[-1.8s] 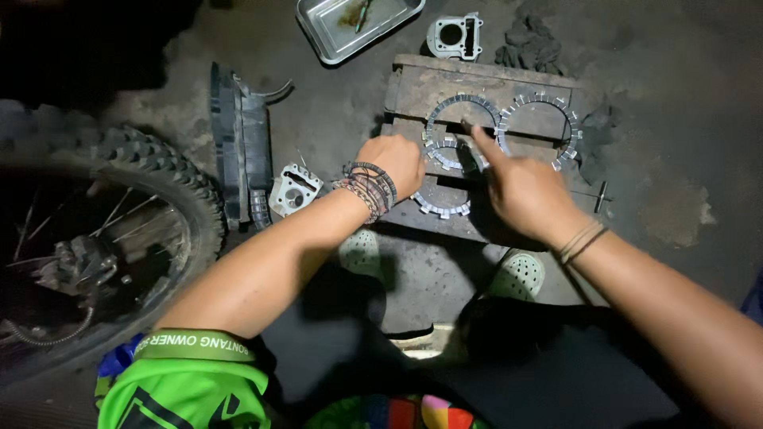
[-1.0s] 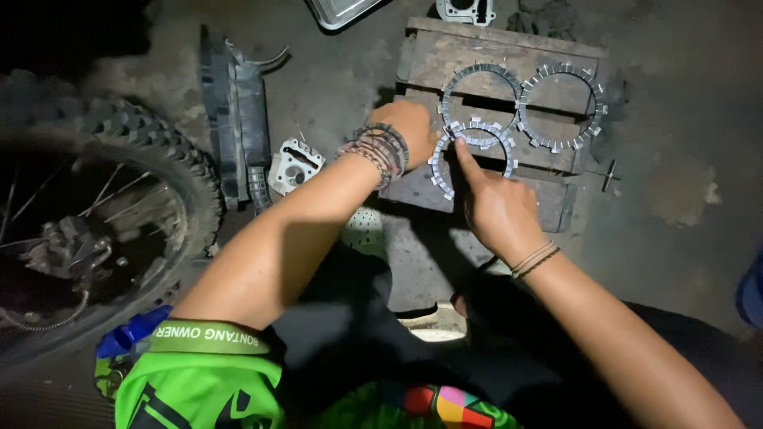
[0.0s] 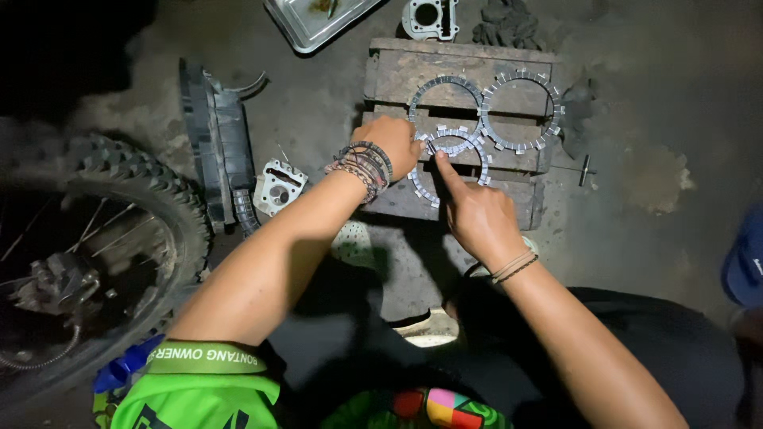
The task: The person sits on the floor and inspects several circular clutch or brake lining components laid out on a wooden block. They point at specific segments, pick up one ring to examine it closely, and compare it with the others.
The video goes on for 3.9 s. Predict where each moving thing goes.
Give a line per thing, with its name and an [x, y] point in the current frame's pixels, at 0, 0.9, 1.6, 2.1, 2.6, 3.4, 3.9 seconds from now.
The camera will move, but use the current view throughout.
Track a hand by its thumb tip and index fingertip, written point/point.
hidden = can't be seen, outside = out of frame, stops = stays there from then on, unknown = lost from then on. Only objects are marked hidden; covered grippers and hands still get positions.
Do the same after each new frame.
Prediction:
right hand: [456, 205]/[437, 158] [462, 200]/[436, 155] [458, 198]/[441, 150] [454, 191]/[437, 150] [450, 189]/[434, 149] [464, 200]/[450, 152] [456, 197]/[439, 152]

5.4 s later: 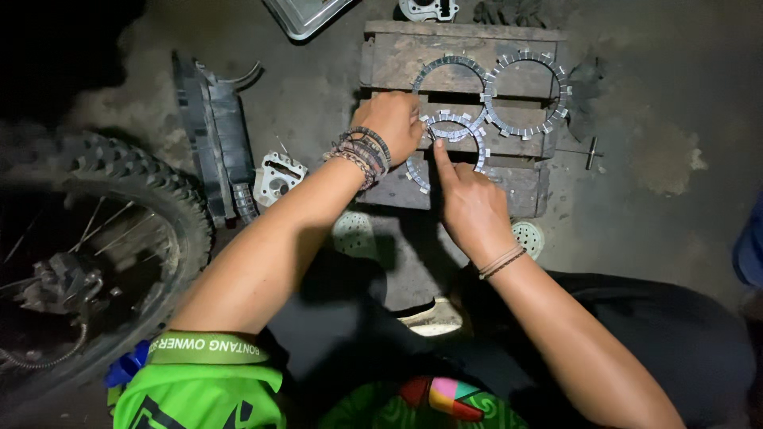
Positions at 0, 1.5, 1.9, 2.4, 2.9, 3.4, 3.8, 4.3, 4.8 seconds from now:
right hand: [457, 187]/[439, 145] [459, 182]/[438, 140] [459, 179]/[436, 135] [469, 181]/[456, 130] [457, 184]/[437, 139] [468, 176]/[436, 138] [462, 177]/[438, 133] [456, 187]/[439, 139] [462, 178]/[438, 138]

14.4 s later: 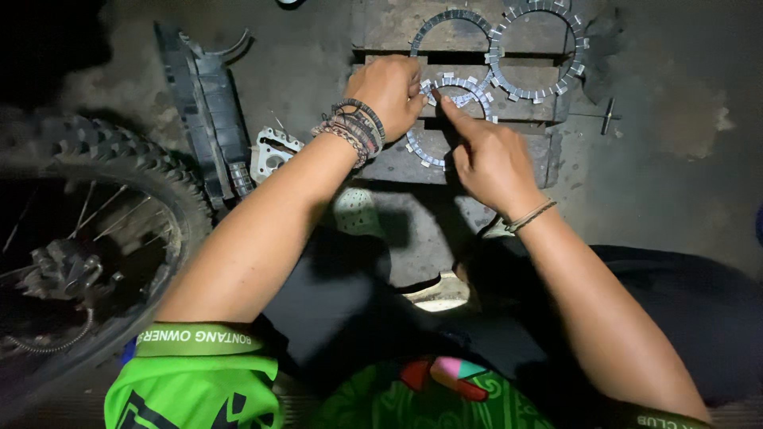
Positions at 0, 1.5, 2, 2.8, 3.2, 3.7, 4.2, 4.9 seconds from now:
right hand: [470, 150]/[442, 98] [459, 153]/[441, 97] [460, 151]/[438, 97] [454, 150]/[442, 93] [463, 147]/[442, 92] [452, 149]/[432, 97] [459, 148]/[440, 95] [448, 150]/[438, 94]

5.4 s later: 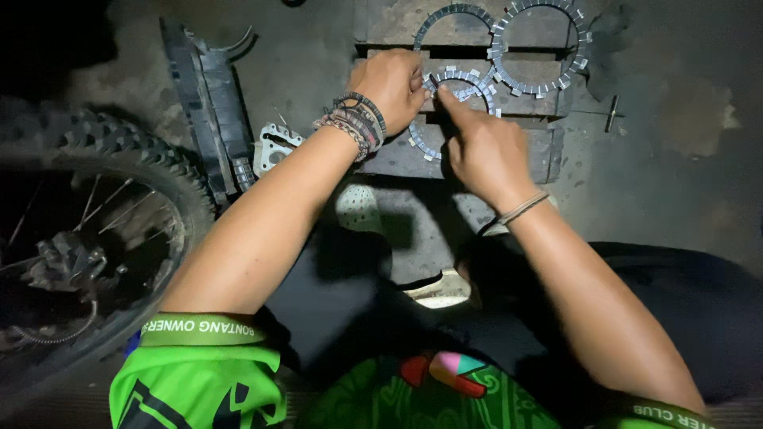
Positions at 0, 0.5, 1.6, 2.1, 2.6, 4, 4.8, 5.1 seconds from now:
right hand: [464, 140]/[442, 86] [463, 143]/[443, 90] [464, 148]/[449, 93] [463, 146]/[443, 93] [463, 151]/[444, 101] [466, 148]/[451, 90] [452, 147]/[443, 87] [458, 144]/[443, 89]

